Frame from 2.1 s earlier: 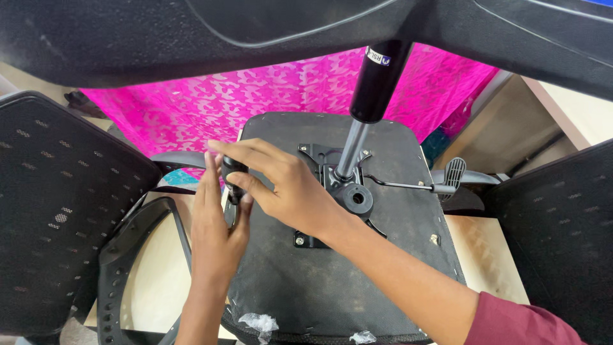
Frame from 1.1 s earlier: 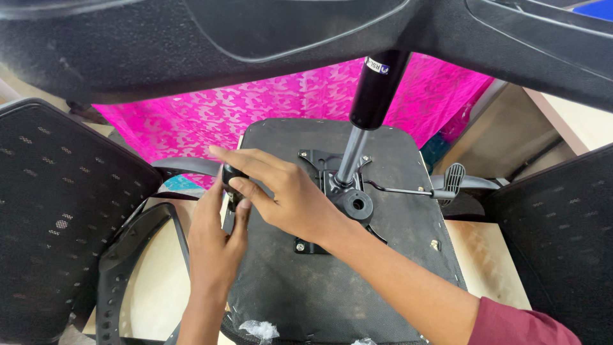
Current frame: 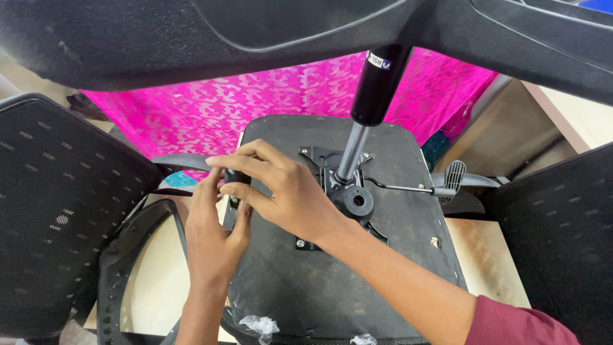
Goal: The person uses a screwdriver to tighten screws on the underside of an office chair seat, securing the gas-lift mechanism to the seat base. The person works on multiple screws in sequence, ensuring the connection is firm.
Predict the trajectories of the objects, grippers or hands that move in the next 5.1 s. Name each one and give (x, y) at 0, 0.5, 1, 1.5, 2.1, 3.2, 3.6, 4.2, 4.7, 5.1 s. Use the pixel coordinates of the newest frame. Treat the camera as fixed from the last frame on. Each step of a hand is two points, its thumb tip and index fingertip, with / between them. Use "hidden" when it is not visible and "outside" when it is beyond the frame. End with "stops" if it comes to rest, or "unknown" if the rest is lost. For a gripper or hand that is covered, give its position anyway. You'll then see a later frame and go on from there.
black-handled screwdriver: (236, 187) (236, 185) (237, 186) (239, 185) (237, 187) (241, 187) (237, 187) (237, 188) (235, 187) (270, 167)
left hand: (245, 201)/(216, 167) (243, 192)/(223, 169) (251, 197)/(225, 167) (247, 198)/(222, 178) (247, 202)/(221, 179) (244, 204)/(221, 182) (244, 204)/(227, 186) (246, 200)/(223, 180) (246, 203)/(231, 188) (271, 208)/(244, 197)
right hand: (227, 190)/(210, 160) (231, 178)/(212, 138) (234, 182)/(217, 150) (228, 185)/(216, 158) (227, 189)/(214, 164) (234, 198)/(227, 169) (226, 192)/(212, 159) (230, 191)/(212, 158) (227, 191)/(217, 159) (263, 172)/(275, 144)

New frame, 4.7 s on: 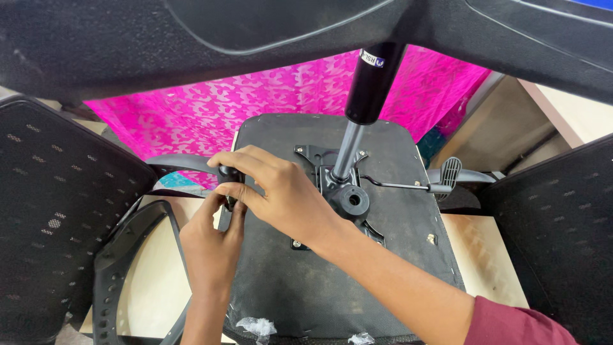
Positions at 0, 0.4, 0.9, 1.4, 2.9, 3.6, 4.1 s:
black-handled screwdriver: (229, 187) (264, 166) (295, 153) (298, 154) (304, 151) stops
left hand: (241, 202)/(225, 187) (265, 207)/(238, 197) (357, 275)/(356, 253) (343, 262)/(346, 252) (236, 168)/(232, 160) (242, 164)/(241, 158) (247, 167)/(234, 156)
right hand: (220, 190)/(209, 159) (257, 171)/(268, 143) (301, 147)/(314, 130) (299, 148)/(313, 132) (309, 144)/(324, 129) (306, 146)/(323, 131) (303, 146)/(320, 132)

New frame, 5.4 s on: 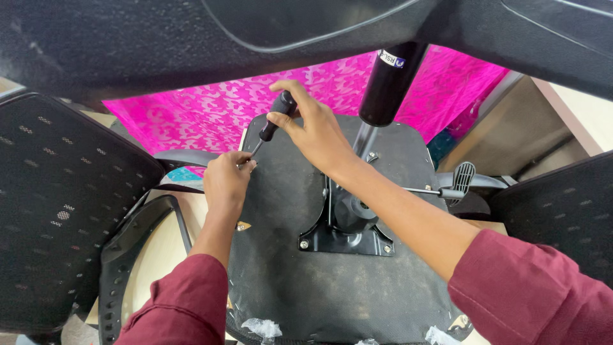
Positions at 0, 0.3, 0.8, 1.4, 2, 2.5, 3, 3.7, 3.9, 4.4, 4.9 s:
black-handled screwdriver: (273, 120) (263, 121) (256, 116) (249, 116) (254, 120) (251, 123) (253, 124) (258, 122) (254, 124) (257, 126) (249, 124)
left hand: (253, 162)/(249, 154) (259, 160)/(247, 141) (266, 128)/(248, 115) (267, 124)/(249, 101) (266, 127)/(245, 107) (267, 125)/(245, 96) (265, 127)/(243, 107) (271, 128)/(246, 106) (269, 127)/(251, 99) (271, 133)/(246, 108) (263, 129)/(242, 103)
right hand: (267, 117)/(273, 91) (259, 109)/(258, 91) (259, 108)/(252, 83) (246, 102)/(237, 77) (252, 108)/(244, 89) (250, 110)/(240, 85) (249, 115)/(246, 94) (254, 116)/(259, 98) (248, 110)/(240, 88) (255, 122)/(256, 103) (245, 114)/(234, 84)

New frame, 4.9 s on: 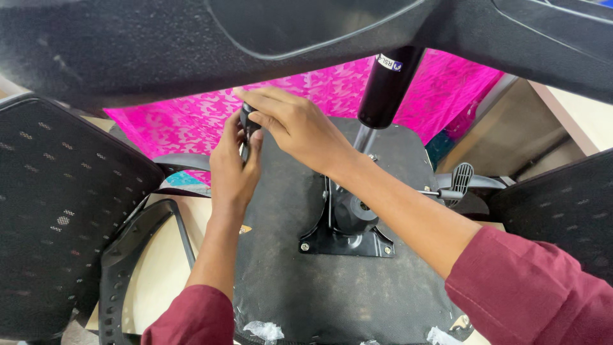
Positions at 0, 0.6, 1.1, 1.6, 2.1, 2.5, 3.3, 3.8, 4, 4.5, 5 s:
black-handled screwdriver: (249, 127) (256, 131) (252, 129) (258, 129) (252, 129) (251, 129) (257, 130) (260, 129) (260, 133) (262, 126) (260, 131)
right hand: (245, 116)/(234, 88) (254, 122)/(252, 104) (248, 119)/(237, 92) (259, 126)/(259, 106) (250, 120)/(238, 90) (253, 116)/(239, 94) (257, 126)/(252, 105) (258, 130)/(252, 97) (261, 135)/(255, 110) (263, 126)/(258, 100) (262, 124)/(250, 99)

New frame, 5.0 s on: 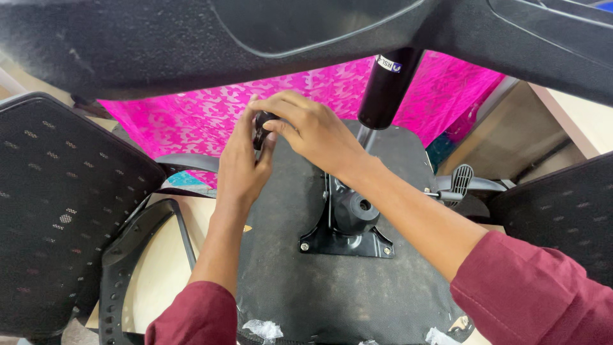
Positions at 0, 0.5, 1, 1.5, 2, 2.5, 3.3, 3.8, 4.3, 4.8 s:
left hand: (273, 135)/(252, 104) (275, 139)/(256, 115) (276, 139)/(253, 109) (278, 141)/(254, 115) (275, 138)/(259, 111) (277, 140)/(260, 111) (277, 142)/(257, 117) (276, 139)/(260, 117) (280, 139)/(261, 112) (275, 139)/(257, 116)
right hand: (264, 126)/(253, 101) (264, 133)/(258, 109) (263, 131)/(250, 105) (265, 135)/(265, 113) (267, 132)/(253, 108) (269, 130)/(260, 106) (265, 140)/(265, 118) (267, 141)/(252, 112) (269, 135)/(259, 112) (265, 139)/(265, 114)

